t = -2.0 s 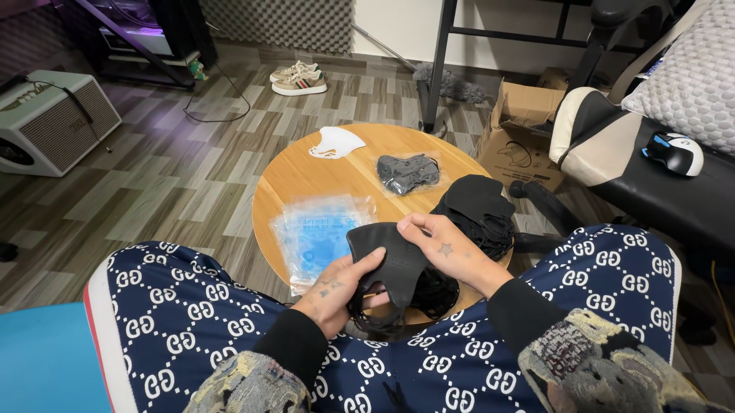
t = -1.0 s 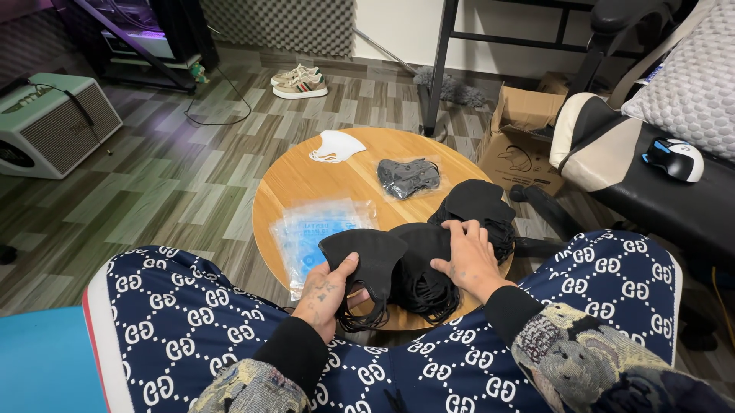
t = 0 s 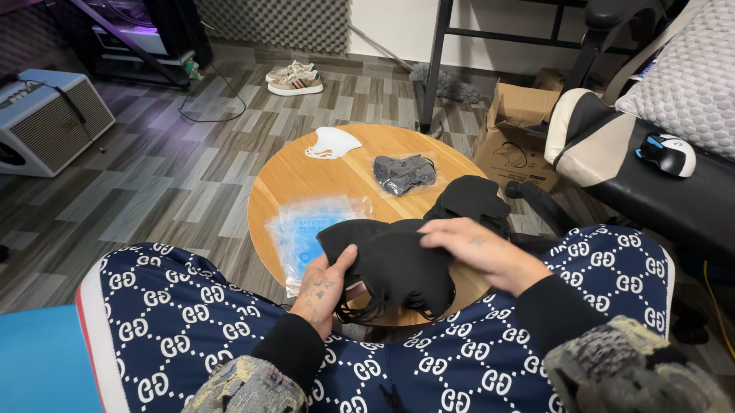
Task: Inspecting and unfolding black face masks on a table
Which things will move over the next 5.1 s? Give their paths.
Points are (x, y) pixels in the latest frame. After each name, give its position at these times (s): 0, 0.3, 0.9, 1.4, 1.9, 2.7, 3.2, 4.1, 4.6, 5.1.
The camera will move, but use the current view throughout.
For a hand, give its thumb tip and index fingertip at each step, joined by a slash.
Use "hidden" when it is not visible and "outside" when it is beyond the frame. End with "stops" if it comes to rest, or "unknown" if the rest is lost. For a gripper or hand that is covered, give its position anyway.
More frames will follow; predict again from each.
stack of black face masks: (347, 242) (363, 259) (378, 257) (384, 258) (387, 255) (364, 249) (361, 251) (363, 257) (374, 259) (385, 256)
black face mask: (402, 262) (374, 253) hidden hidden hidden hidden hidden hidden hidden hidden
black face mask: hidden hidden hidden hidden hidden (417, 242) (421, 240) (374, 251) (379, 253) hidden
left hand: (359, 242)/(357, 247) (369, 241)/(370, 245) (363, 235)/(368, 247) (341, 226)/(354, 216) (366, 224)/(370, 237) (362, 247)/(364, 259) (359, 246)/(361, 257) (372, 239)/(376, 251) (346, 217)/(373, 240) (348, 221)/(361, 220)
right hand: (421, 239)/(409, 239) (398, 238)/(402, 231) (397, 237)/(399, 224) (396, 229)/(386, 244) (393, 224)/(386, 237) (428, 261)/(435, 225) (439, 234)/(442, 221) (398, 235)/(401, 226) (401, 235)/(405, 224) (398, 224)/(391, 242)

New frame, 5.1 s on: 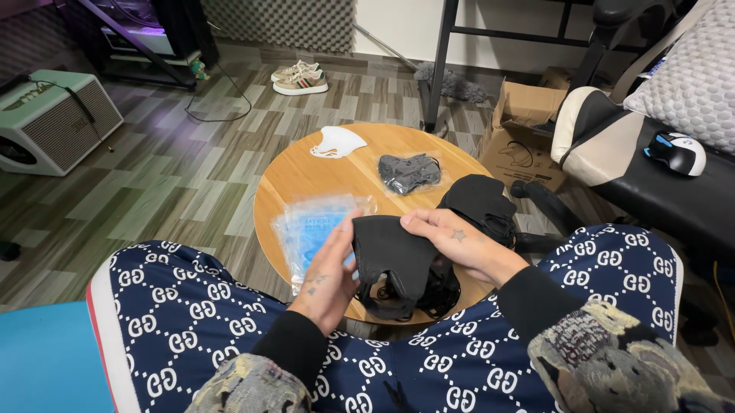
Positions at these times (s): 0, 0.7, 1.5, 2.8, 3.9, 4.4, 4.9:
stack of black face masks: (390, 252) (390, 250) (364, 245) (349, 238) (385, 252) stops
left hand: (353, 217)/(366, 216) (386, 238)/(392, 250) (365, 242)/(364, 255) (368, 238)/(369, 247) (376, 235)/(385, 247) (348, 223)/(362, 214) (387, 247)/(387, 257)
right hand: (403, 220)/(396, 239) (400, 219)/(393, 229) (427, 257)/(442, 223) (427, 222)/(419, 218) (399, 224)/(396, 228) (403, 225)/(393, 244) (401, 222)/(392, 231)

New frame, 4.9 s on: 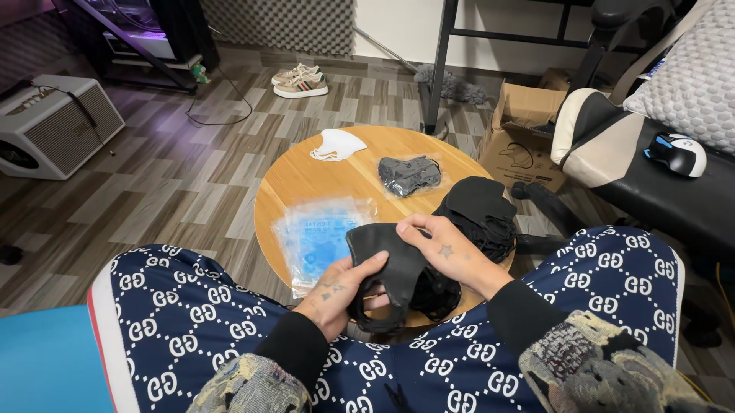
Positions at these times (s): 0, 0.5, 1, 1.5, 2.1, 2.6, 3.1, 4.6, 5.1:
stack of black face masks: (388, 257) (362, 251) (361, 250) (359, 248) (361, 258) (380, 255) (389, 254) (363, 251) (365, 252)
black face mask: hidden (422, 242) (422, 242) (451, 226) (375, 252) (383, 250) hidden hidden hidden
left hand: (387, 250)/(387, 260) (363, 249)/(358, 255) (362, 251)/(355, 253) (356, 248)/(355, 253) (371, 246)/(371, 248) (357, 216)/(367, 241) (349, 219)/(360, 215) (365, 250)/(360, 260) (365, 253)/(365, 263)
right hand: (401, 225)/(392, 234) (436, 255)/(443, 229) (437, 258)/(451, 224) (472, 215)/(469, 209) (406, 236)/(408, 232) (406, 233)/(411, 228) (405, 226)/(396, 239) (430, 261)/(444, 231) (439, 248)/(450, 236)

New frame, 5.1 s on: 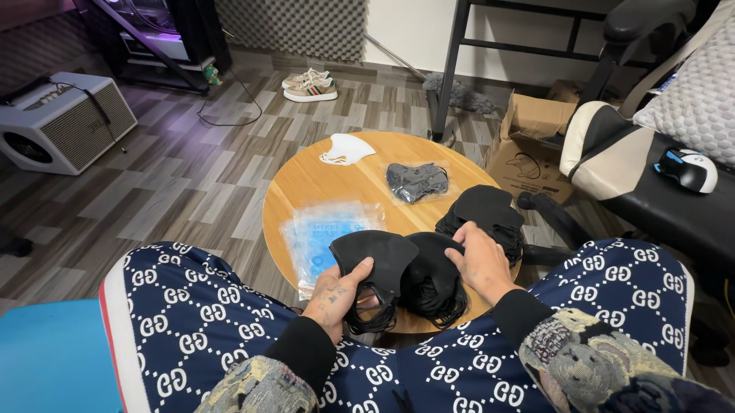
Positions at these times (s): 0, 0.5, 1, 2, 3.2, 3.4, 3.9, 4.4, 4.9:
stack of black face masks: (374, 257) (371, 255) (371, 258) (398, 254) (400, 253) (406, 251) (409, 254) stops
black face mask: (432, 252) (443, 243) (392, 260) hidden hidden hidden hidden hidden hidden
left hand: (375, 257)/(374, 268) (368, 257)/(373, 262) (379, 258)/(382, 251) (388, 244)/(397, 258) (387, 245)/(371, 243) (332, 229)/(315, 234) (310, 242)/(297, 247) (335, 236)/(323, 228) (343, 232)/(338, 224)
right hand: (447, 255)/(459, 244) (471, 228)/(466, 219) (412, 242)/(403, 242) (407, 233)/(406, 237) (404, 245)/(402, 245) (411, 243)/(411, 241) (419, 243)/(418, 243) (421, 245)/(420, 244) (425, 242)/(425, 238)

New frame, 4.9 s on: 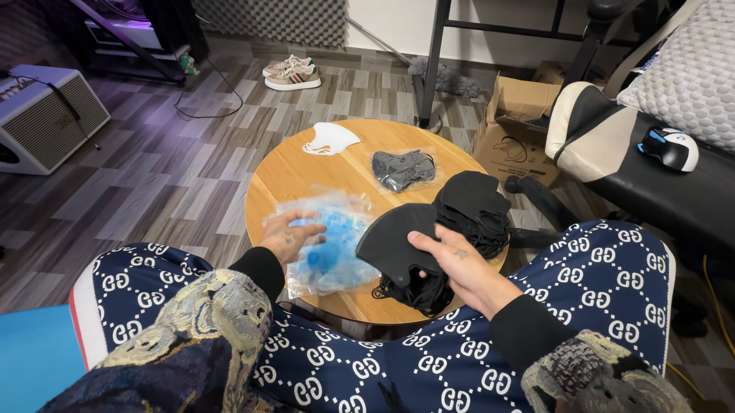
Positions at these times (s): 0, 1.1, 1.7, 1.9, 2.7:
stack of black face masks: (399, 242) (388, 246) (367, 265) (380, 248) (348, 224)
clear plastic bag: (324, 241) (352, 248) (371, 263) (380, 248) (352, 226)
left hand: (326, 224)/(321, 216) (368, 235)/(365, 218) (382, 222)/(380, 189) (342, 184)/(324, 169) (350, 209)/(334, 212)
right hand: (408, 231)/(410, 227) (380, 238)/(385, 224) (378, 250)/(377, 247) (391, 241)/(388, 235) (445, 208)/(433, 207)

